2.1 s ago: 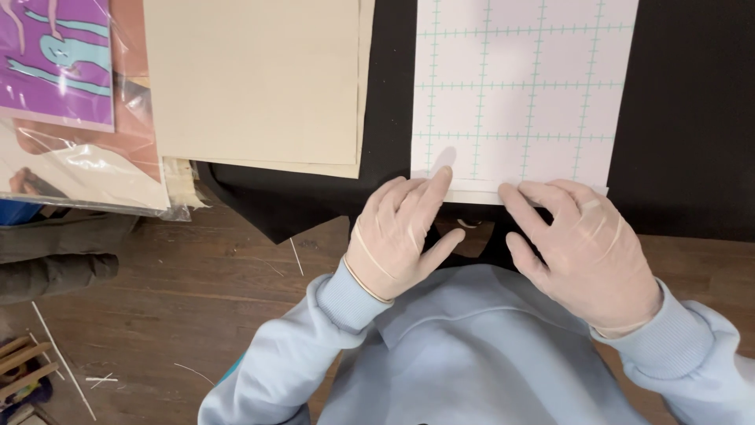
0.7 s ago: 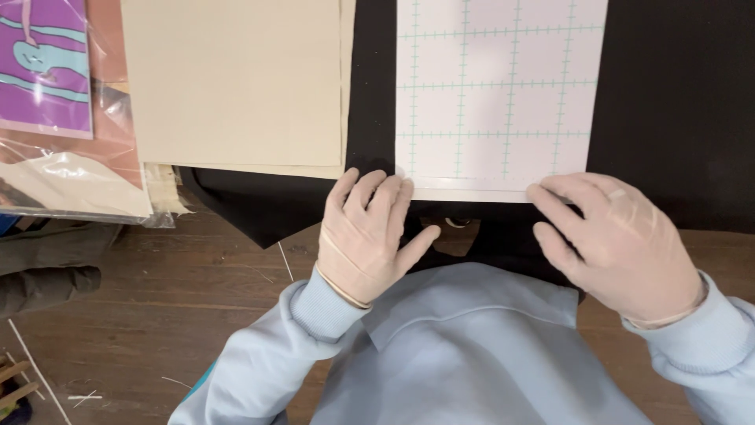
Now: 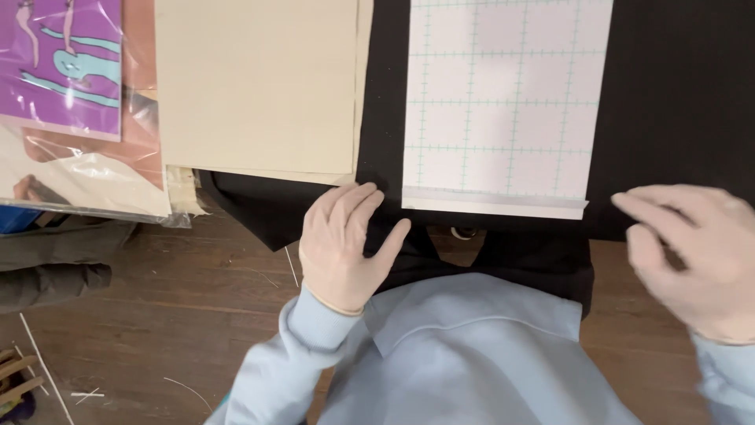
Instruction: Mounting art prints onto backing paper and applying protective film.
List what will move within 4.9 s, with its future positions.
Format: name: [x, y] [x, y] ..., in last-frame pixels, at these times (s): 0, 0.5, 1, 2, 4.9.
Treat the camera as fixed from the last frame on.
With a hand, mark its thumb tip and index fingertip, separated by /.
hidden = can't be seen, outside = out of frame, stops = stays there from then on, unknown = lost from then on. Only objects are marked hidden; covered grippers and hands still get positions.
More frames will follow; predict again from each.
white sheet with green grid backing: [505, 104] [484, 90] [525, 47] [488, 109] [488, 109]
purple art print: [61, 68] [61, 68] [61, 68] [61, 68] outside
left hand: [406, 222]/[385, 194] [484, 293]/[465, 231] [377, 164]/[366, 99] [360, 5]/outside [511, 27]/outside
right hand: [634, 222]/[625, 199] outside outside [464, 102]/[453, 103] unknown

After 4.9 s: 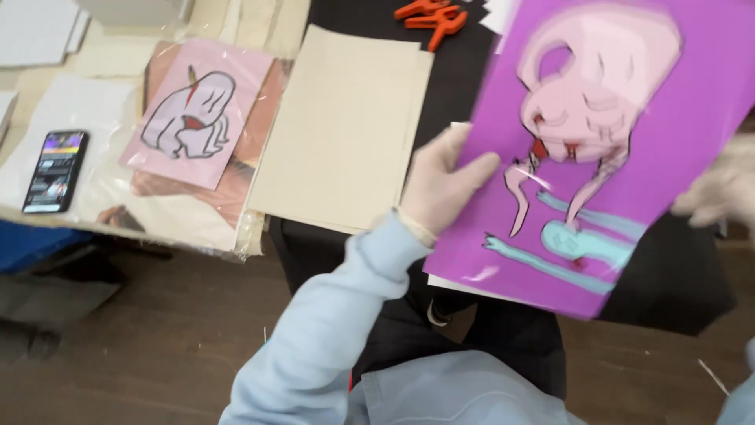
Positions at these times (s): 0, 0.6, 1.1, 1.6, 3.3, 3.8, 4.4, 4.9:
purple art print: [584, 153] [527, 205] [518, 219] [518, 219] [527, 178] [510, 170] [520, 180] [517, 182]
white paper strip: hidden hidden hidden [627, 83] hidden [527, 279] [581, 271] [581, 263]
left hand: [492, 158]/[495, 132] [488, 196]/[459, 151] [474, 300]/[457, 255] [451, 338]/[442, 313] [436, 244]/[446, 247] [445, 238]/[447, 238] [462, 242]/[446, 224] [454, 268]/[445, 198]

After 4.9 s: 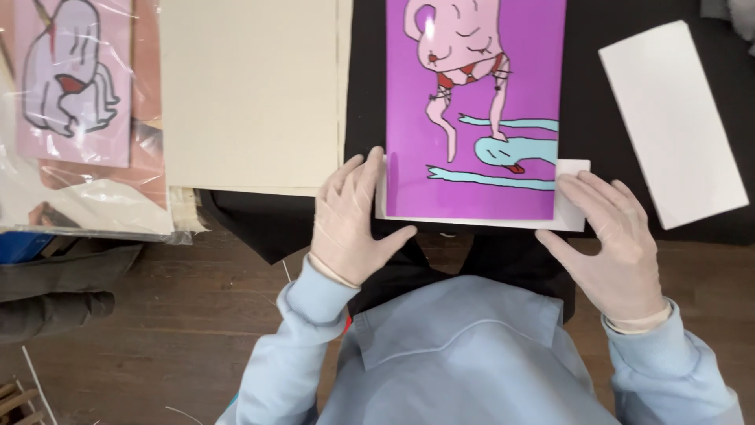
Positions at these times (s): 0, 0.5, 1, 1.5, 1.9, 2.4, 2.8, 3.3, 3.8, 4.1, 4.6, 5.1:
purple art print: [474, 100] [478, 102] [481, 105] [481, 105] [481, 105] [479, 114] [481, 115] [482, 116] [482, 124] stops
left hand: [413, 229]/[376, 148] [417, 217]/[388, 154] [416, 230]/[389, 151] [416, 229]/[384, 145] [416, 227]/[384, 146] [415, 226]/[390, 150] [416, 228]/[400, 155] [417, 227]/[406, 160] [414, 226]/[403, 162] stops
right hand: [541, 236]/[561, 185] [541, 227]/[558, 184] [529, 239]/[557, 175] [537, 242]/[571, 166] [544, 233]/[577, 174] [545, 232]/[566, 175] [545, 237]/[564, 175] [551, 237]/[553, 196] stops

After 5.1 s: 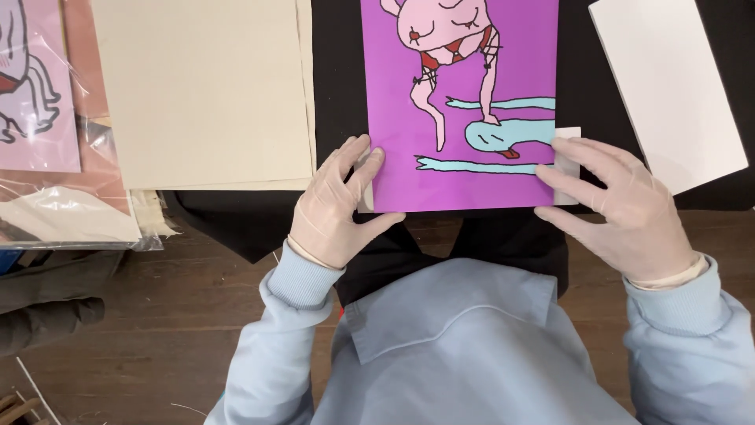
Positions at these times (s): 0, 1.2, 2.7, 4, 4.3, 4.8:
left hand: [400, 215]/[380, 147] [397, 211]/[377, 145] [394, 207]/[378, 141] [395, 208]/[390, 136] [397, 207]/[407, 138] [397, 204]/[407, 140]
right hand: [543, 211]/[540, 171] [553, 201]/[552, 162] [548, 204]/[542, 161] [530, 200]/[528, 156] [531, 200]/[511, 156] [534, 201]/[523, 159]

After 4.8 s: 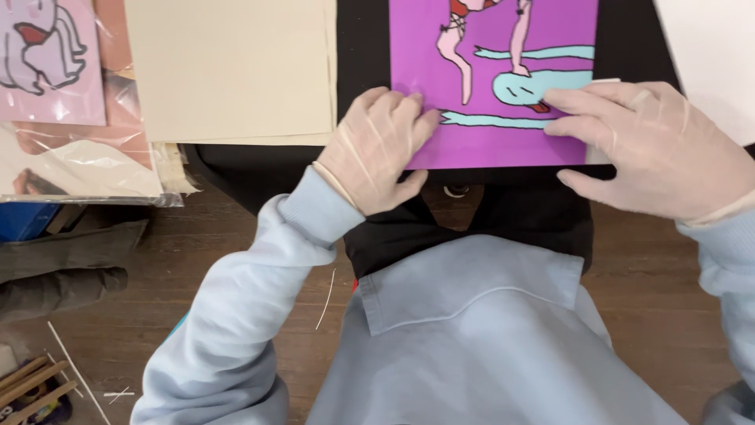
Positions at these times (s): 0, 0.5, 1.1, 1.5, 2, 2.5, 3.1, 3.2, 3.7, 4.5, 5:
left hand: [421, 172]/[434, 103] [408, 175]/[437, 113] [413, 172]/[429, 112] [415, 179]/[430, 116] [415, 184]/[430, 122] [416, 188]/[431, 124] [414, 186]/[431, 123] [413, 187]/[432, 123] [413, 182]/[431, 125] [406, 177]/[415, 143] [403, 174]/[417, 141]
right hand: [566, 170]/[557, 124] [578, 172]/[564, 129] [577, 158]/[557, 128] [576, 167]/[559, 131] [584, 178]/[563, 145] [578, 177]/[559, 144] [575, 178]/[556, 144] [576, 179]/[556, 144] [573, 172]/[559, 135] [563, 166]/[561, 138] [570, 169]/[563, 140]

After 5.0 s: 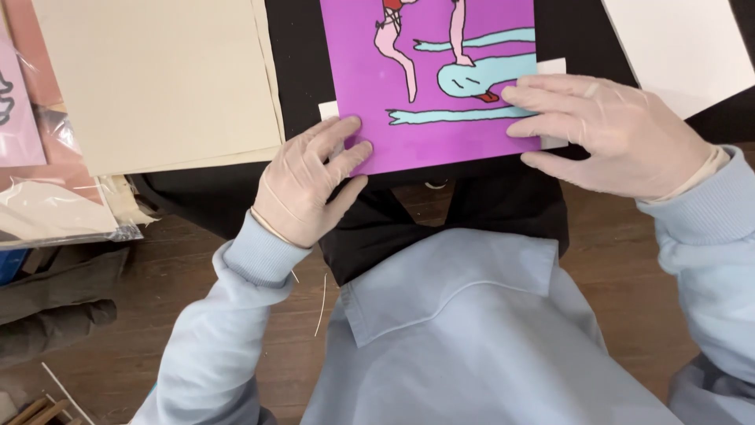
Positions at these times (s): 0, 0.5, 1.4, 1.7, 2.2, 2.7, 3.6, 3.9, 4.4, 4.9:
purple art print: [434, 73] [431, 74] [430, 82] [430, 88] [430, 88] [430, 82] stops
left hand: [361, 180]/[368, 145] [356, 178]/[363, 143] [359, 181]/[361, 145] [366, 177]/[368, 129] [372, 169]/[365, 126] [367, 179]/[362, 133] [367, 184]/[363, 137] [369, 184]/[365, 137] stops
right hand: [530, 156]/[518, 127] [530, 152]/[518, 126] [532, 157]/[515, 127] [528, 154]/[514, 124] [527, 152]/[509, 120] [524, 158]/[505, 130] [519, 163]/[508, 129] [518, 166]/[507, 134] [524, 164]/[511, 132] [531, 164]/[510, 135]

